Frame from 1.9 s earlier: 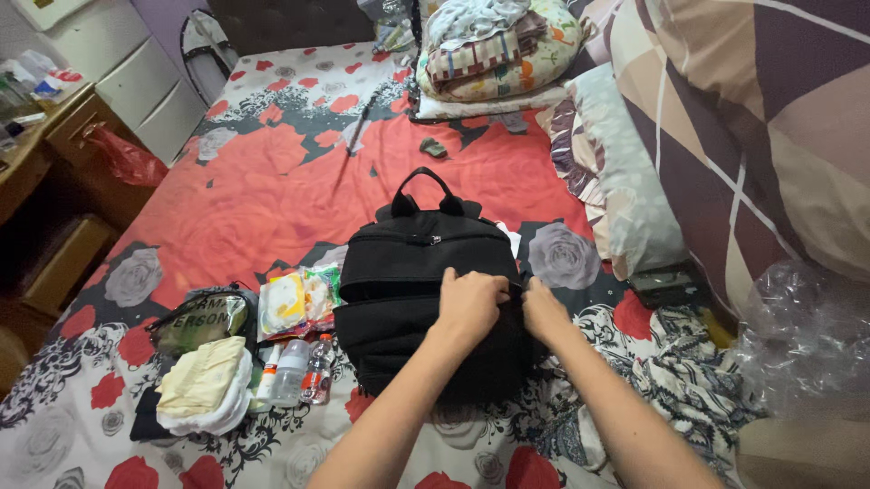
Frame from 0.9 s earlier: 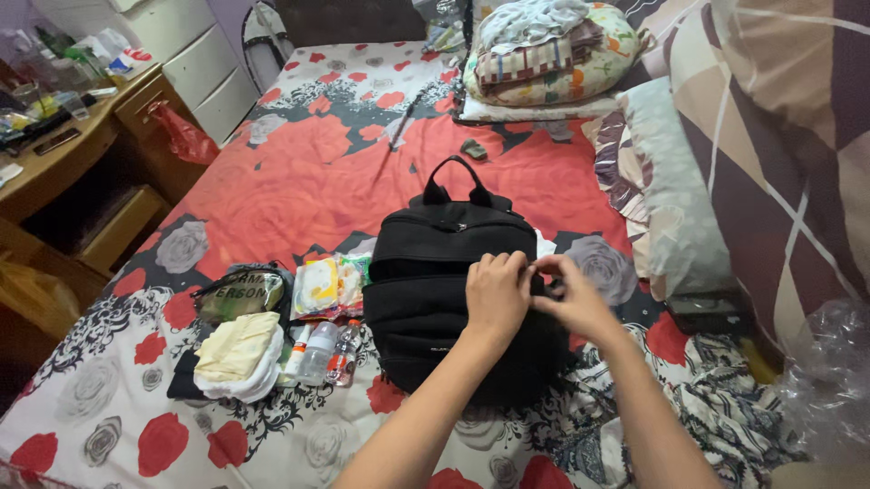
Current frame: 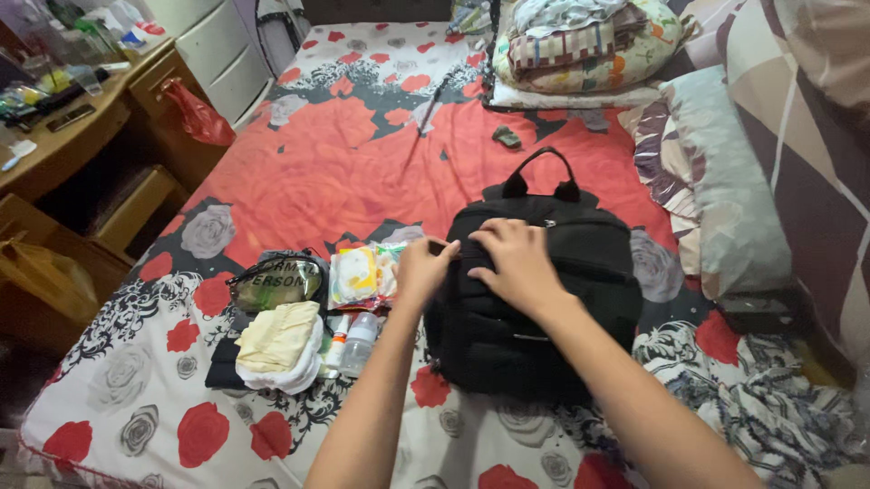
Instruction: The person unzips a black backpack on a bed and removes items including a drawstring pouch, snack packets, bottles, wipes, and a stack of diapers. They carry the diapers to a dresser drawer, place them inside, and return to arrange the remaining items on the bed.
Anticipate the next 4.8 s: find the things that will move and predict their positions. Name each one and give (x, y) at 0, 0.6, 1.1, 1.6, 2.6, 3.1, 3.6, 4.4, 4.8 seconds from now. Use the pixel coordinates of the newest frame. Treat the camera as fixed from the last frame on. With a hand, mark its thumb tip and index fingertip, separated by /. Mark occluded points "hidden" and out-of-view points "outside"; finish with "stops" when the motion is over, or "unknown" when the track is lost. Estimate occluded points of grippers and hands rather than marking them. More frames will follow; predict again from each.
black backpack: (533, 296) (506, 286) (404, 286) (404, 286) (404, 286) (404, 286) hidden hidden hidden
clear baby bottle: (359, 344) (359, 344) (359, 344) (359, 344) (363, 337) (280, 332) outside outside outside
left hand: (455, 244)/(447, 250) (447, 286)/(440, 294) (286, 321)/(268, 315) (281, 344)/(262, 342) (375, 358)/(348, 335) (287, 345)/(256, 330) outside outside outside
right hand: (480, 273)/(483, 243) (491, 258)/(490, 254) (358, 315)/(357, 306) (279, 332)/(297, 329) (379, 335)/(374, 327) (304, 333)/(305, 330) outside outside outside

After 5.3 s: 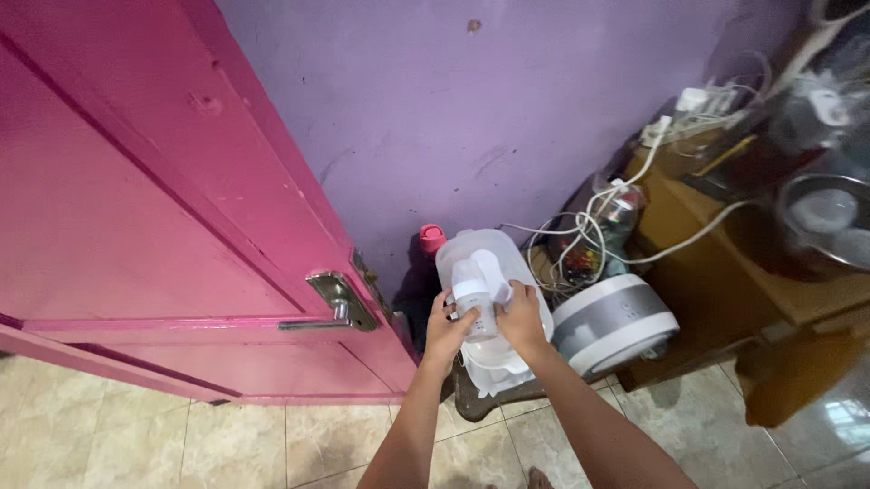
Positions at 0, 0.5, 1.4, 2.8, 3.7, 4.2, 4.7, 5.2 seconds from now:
clear baby bottle: (472, 296) (440, 281) (496, 287) hidden hidden hidden hidden hidden
translucent container lid with white handle: (496, 278) (495, 280) (554, 258) (489, 279) hidden hidden hidden hidden
left hand: (478, 310)/(453, 289) (440, 292)/(424, 281) (489, 273)/(474, 272) (528, 286)/(527, 276) unknown
right hand: (496, 304)/(511, 277) (501, 283)/(521, 261) (559, 269)/(582, 251) (534, 299)/(552, 280) unknown

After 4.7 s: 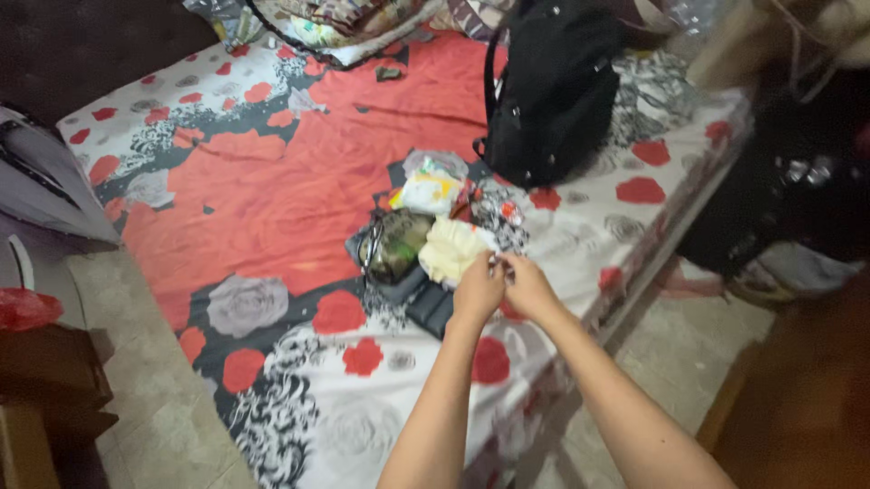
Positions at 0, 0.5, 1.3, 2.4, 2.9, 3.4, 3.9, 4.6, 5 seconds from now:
folded pale yellow baby clothes: (453, 249) (452, 245) (455, 250) (396, 209) (153, 288) (87, 343) outside outside outside
stack of white diapers: hidden (475, 280) (480, 279) (397, 275) (191, 351) (134, 404) (44, 316) outside outside
left hand: (500, 265)/(493, 251) (453, 245)/(413, 261) (454, 247)/(413, 256) (405, 206)/(391, 213) (152, 283)/(183, 272) (102, 318)/(133, 295) outside/(33, 219) outside outside
right hand: (500, 273)/(494, 252) (463, 234)/(478, 223) (464, 247)/(467, 252) (429, 223)/(413, 221) (210, 286)/(208, 285) (129, 348)/(158, 354) (49, 254)/(80, 268) outside outside

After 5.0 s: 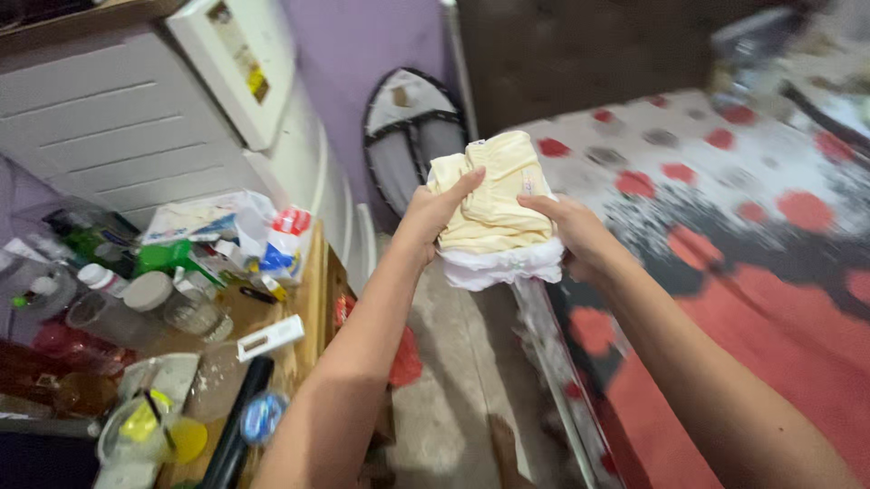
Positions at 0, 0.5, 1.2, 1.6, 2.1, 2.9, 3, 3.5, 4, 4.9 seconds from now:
folded pale yellow baby clothes: (492, 194) (378, 63) (326, 32) (291, 16) (275, 23) (346, 7) (354, 3) outside outside outside
stack of white diapers: (500, 264) (399, 122) (349, 73) (322, 48) (310, 48) (374, 35) (383, 32) outside outside (283, 7)
white plastic dresser drawer: (245, 61) (245, 61) (245, 61) (230, 48) (217, 39) (281, 40) (292, 39) outside stops
left hand: (479, 173)/(482, 178) (367, 55)/(367, 65) (314, 22)/(310, 29) (277, 9)/(267, 26) (264, 13)/(247, 32) (338, 3)/(315, 22) outside/(324, 18) outside outside outside
right hand: (523, 201)/(505, 204) (399, 66)/(392, 80) (351, 23)/(348, 48) (305, 38)/(287, 49) (283, 37)/(261, 49) (349, 28)/(327, 40) (356, 23)/(334, 36) outside outside outside

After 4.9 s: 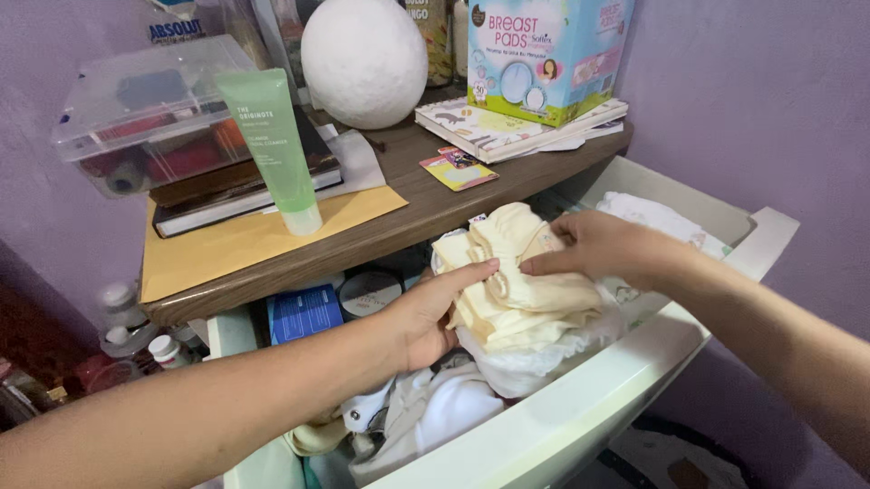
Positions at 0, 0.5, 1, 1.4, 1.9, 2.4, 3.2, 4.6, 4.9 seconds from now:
folded pale yellow baby clothes: (517, 276) (558, 231) (542, 233) (500, 263) hidden hidden (503, 241) (503, 241) hidden
stack of white diapers: (537, 350) (531, 323) (421, 355) (438, 340) (515, 292) (566, 287) (578, 289) (491, 252) (491, 252)
white plastic dresser drawer: (571, 414) (571, 414) (571, 414) (571, 414) (571, 414) (571, 414) (571, 414) (623, 427) (543, 380)
left hand: (493, 265)/(499, 261) (488, 269)/(492, 264) (371, 325)/(392, 325) (384, 316)/(407, 315) (454, 272)/(471, 262) (546, 305)/(478, 218) (555, 373)/(536, 259) (567, 433)/(633, 353) (503, 409)/(574, 315)
right hand: (528, 270)/(539, 262) (573, 214)/(554, 220) (547, 217)/(531, 222) (483, 257)/(484, 258) (545, 187)/(536, 233) (580, 275)/(572, 238) (628, 325)/(535, 254) (634, 367)/(614, 300) (580, 324)/(566, 269)

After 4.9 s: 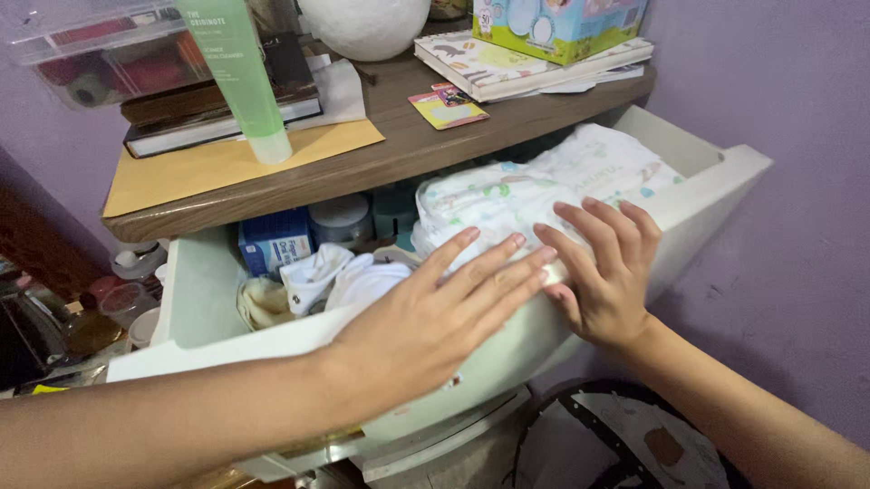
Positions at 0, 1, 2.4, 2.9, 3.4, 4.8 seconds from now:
white plastic dresser drawer: (469, 333) (447, 276) (345, 404) hidden hidden hidden
left hand: (454, 361)/(534, 272) (482, 266)/(445, 244) outside unknown
right hand: (545, 283)/(542, 223) (523, 220)/(518, 201) outside unknown

